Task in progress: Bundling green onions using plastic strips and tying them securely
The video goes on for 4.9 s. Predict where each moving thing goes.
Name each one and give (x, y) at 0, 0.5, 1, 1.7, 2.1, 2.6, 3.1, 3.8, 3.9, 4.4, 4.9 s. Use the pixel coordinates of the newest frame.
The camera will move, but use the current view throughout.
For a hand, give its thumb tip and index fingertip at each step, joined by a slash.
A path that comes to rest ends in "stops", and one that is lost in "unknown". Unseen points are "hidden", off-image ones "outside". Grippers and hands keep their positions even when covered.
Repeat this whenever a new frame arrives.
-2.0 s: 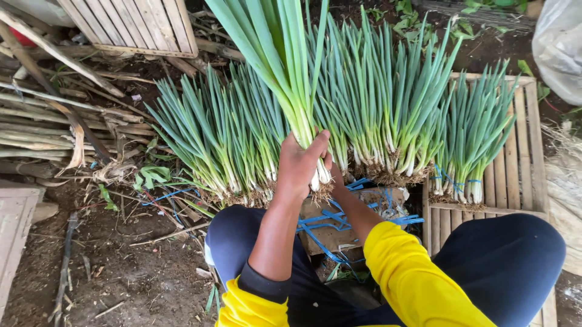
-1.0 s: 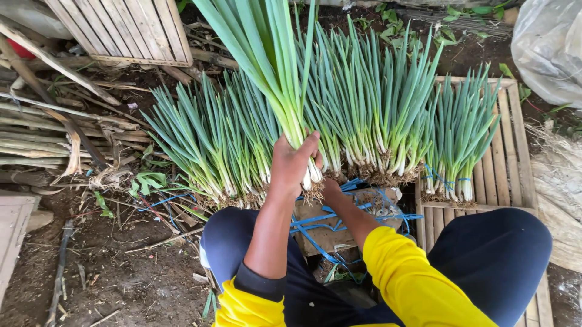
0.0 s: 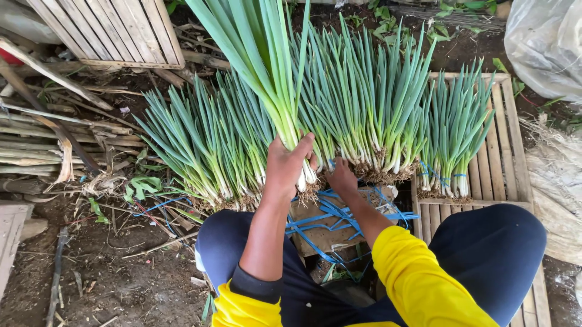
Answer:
bunch of green onions: (273, 80) (274, 78) (275, 79) (279, 81) (282, 76) (296, 80) (301, 78) (302, 103) (302, 105) (306, 109) (321, 112)
small clump of green onions: hidden hidden hidden hidden hidden (392, 111) (401, 110) (372, 105) (365, 115) (339, 126) (362, 128)
left hand: (310, 137)/(309, 136) (312, 135)/(311, 134) (315, 136)/(311, 130) (316, 138)/(315, 137) (319, 138)/(317, 140) (325, 143)/(323, 147) (331, 141)/(328, 145) (339, 160)/(336, 165) (341, 161)/(338, 166) (367, 166)/(322, 157) (360, 181)/(330, 169)
right hand: (329, 171)/(337, 161) (331, 162)/(346, 151) (340, 164)/(345, 148) (320, 175)/(320, 164) (321, 165)/(321, 161) (371, 157)/(383, 147) (384, 153)/(389, 147) (392, 167)/(388, 171) (381, 180)/(379, 185) (358, 211)/(345, 196) (367, 193)/(371, 183)

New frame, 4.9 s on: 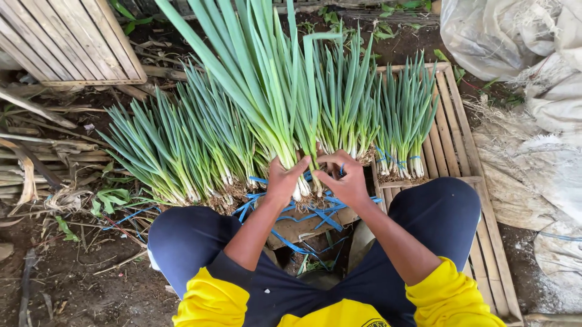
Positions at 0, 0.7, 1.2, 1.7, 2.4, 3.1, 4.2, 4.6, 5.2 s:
bunch of green onions: (267, 102) (256, 117) (255, 118) (265, 122) (267, 125) (267, 126) (235, 125) (236, 118) (241, 114)
small clump of green onions: (306, 114) (300, 118) (301, 119) (310, 121) (312, 117) (319, 118) (268, 113) (279, 112) (267, 113)
left hand: (308, 161)/(285, 156) (306, 162)/(301, 154) (304, 168)/(298, 161) (305, 162)/(289, 165) (305, 162)/(292, 165) (306, 168)/(294, 166) (284, 151)/(278, 134) (292, 156)/(288, 134) (303, 158)/(295, 145)
right hand: (315, 171)/(318, 161) (314, 170)/(315, 167) (316, 168)/(313, 163) (316, 172)/(311, 168) (312, 175)/(306, 163) (313, 172)/(310, 169) (328, 166)/(328, 168) (316, 176)/(310, 172) (327, 165)/(322, 158)

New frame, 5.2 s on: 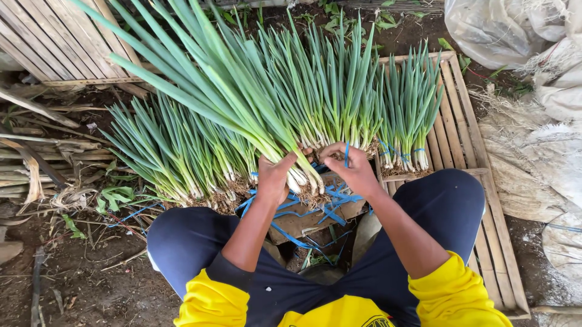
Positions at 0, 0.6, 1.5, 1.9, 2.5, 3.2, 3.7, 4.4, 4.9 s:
bunch of green onions: (236, 111) (243, 113) (234, 116) (230, 120) (243, 100) (226, 99) (252, 101) (253, 109) (250, 113)
small clump of green onions: (264, 109) (274, 117) (270, 122) (266, 124) (275, 119) (262, 117) (289, 110) (287, 107) (288, 113)
left hand: (301, 154)/(293, 141) (302, 162)/(294, 153) (306, 151)/(276, 150) (300, 146)/(271, 146) (303, 147)/(272, 143) (286, 142)/(253, 147) (298, 154)/(280, 147) (302, 150)/(273, 154) (300, 163)/(282, 158)
right hand: (326, 160)/(321, 153) (316, 165)/(319, 164) (314, 164)/(317, 164) (321, 164)/(321, 159) (312, 180)/(321, 190) (318, 165)/(317, 163) (311, 181)/(313, 168) (310, 170)/(309, 160) (313, 164)/(312, 163)

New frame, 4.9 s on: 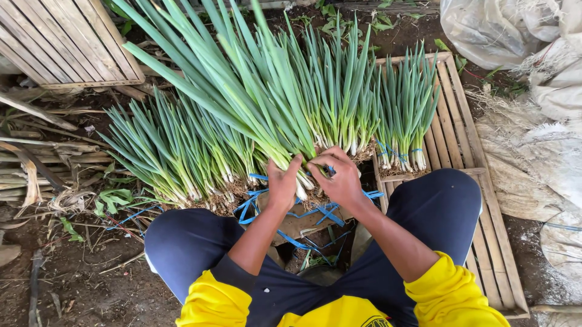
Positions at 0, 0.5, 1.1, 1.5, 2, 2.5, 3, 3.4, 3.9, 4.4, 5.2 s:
bunch of green onions: (247, 114) (227, 113) (223, 117) (217, 121) (221, 120) (205, 122) (241, 106) (260, 101) (272, 103) (281, 100) (270, 101)
small clump of green onions: (286, 114) (261, 118) (259, 121) (256, 124) (259, 125) (246, 126) (280, 119) (317, 103) (291, 107) (298, 112) (300, 111)
left hand: (298, 163)/(280, 159) (281, 148)/(266, 130) (277, 136)/(249, 140) (272, 146)/(254, 137) (270, 150)/(252, 138) (257, 145)/(235, 146) (287, 150)/(277, 135) (294, 146)/(290, 144) (301, 151)/(286, 145) (311, 164)/(289, 145) (306, 158)/(298, 156)
right hand: (310, 164)/(310, 163) (320, 168)/(317, 168) (308, 189)/(310, 174) (313, 177)/(311, 176) (312, 198)/(312, 197) (318, 198)/(320, 199) (312, 194)/(307, 179) (332, 165)/(323, 154) (307, 180)/(307, 161) (314, 168)/(312, 152) (318, 167)/(313, 150)

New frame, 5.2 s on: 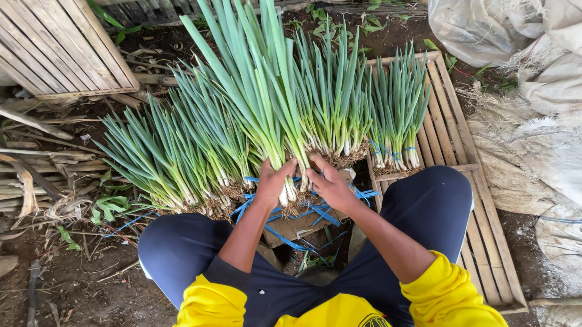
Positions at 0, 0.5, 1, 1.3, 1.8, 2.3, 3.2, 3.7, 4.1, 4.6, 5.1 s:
bunch of green onions: (260, 104) (262, 101) (239, 98) (241, 98) (247, 97) (255, 99) (257, 104) (250, 109) (251, 110) (268, 99) (348, 114)
small clump of green onions: (289, 114) (307, 103) (301, 97) hidden hidden hidden hidden hidden hidden hidden hidden
single green onion: hidden hidden hidden hidden hidden (362, 106) (298, 100) (272, 117) hidden hidden hidden
left hand: (298, 160)/(290, 159) (304, 156)/(287, 150) (282, 153)/(281, 150) (280, 151)/(279, 150) (284, 146)/(282, 147) (287, 148)/(283, 149) (291, 149)/(282, 150) (290, 152)/(283, 147) (297, 160)/(287, 150) (298, 165)/(295, 159) (324, 195)/(325, 189)
right hand: (310, 168)/(304, 152) (308, 167)/(315, 157) (304, 130)/(310, 126) (354, 139)/(358, 136) (349, 141)/(356, 141) (357, 142)/(360, 149) (308, 169)/(308, 153) (302, 185)/(296, 169) (294, 184)/(294, 178) (309, 169)/(312, 157) (314, 168)/(315, 159)

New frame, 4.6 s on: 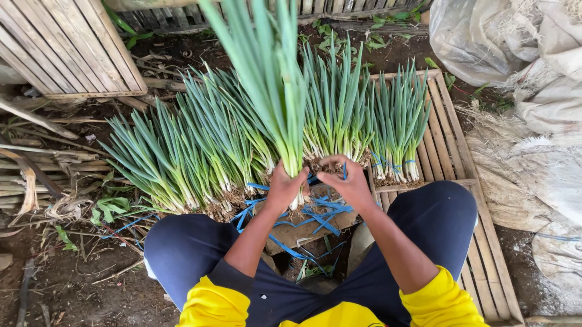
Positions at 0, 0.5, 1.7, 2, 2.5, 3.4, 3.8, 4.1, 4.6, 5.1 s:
bunch of green onions: (280, 104) (357, 122) (354, 122) (331, 119) (325, 123) (324, 119) (329, 119) (364, 129) (365, 126) (308, 116)
left hand: (306, 170)/(304, 164) (331, 200)/(332, 195) (335, 195)/(333, 198) (328, 185)/(327, 188) (331, 182)/(326, 184) (325, 194)/(322, 186) (322, 193)/(324, 188) (327, 203)/(330, 200) (334, 201)/(324, 201) (321, 179)/(317, 180)
right hand: (317, 174)/(321, 163) (321, 174)/(322, 165) (322, 165)/(325, 160) (319, 172)/(328, 160) (325, 171)/(330, 173) (323, 172)/(327, 172) (319, 179)/(322, 165) (318, 180)/(325, 167) (317, 173)/(328, 159) (345, 157)/(318, 167)

